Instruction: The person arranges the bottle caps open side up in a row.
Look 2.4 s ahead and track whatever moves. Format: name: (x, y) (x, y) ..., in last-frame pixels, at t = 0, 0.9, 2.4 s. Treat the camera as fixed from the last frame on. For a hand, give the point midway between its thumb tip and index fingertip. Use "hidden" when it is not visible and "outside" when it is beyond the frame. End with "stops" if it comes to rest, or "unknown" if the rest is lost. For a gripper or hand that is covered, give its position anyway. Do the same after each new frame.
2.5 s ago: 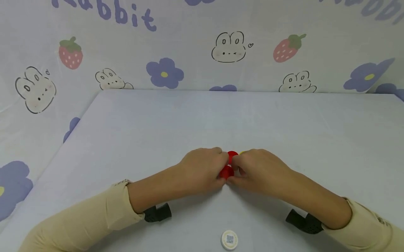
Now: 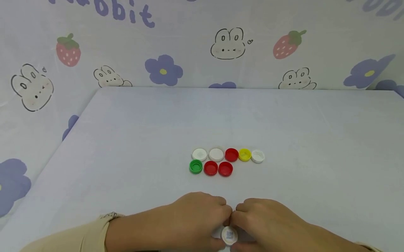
white bottle cap with QR code: (230, 235) (231, 217) (237, 192)
left hand: (224, 226) (228, 212) (233, 189)
right hand: (234, 229) (235, 212) (240, 193)

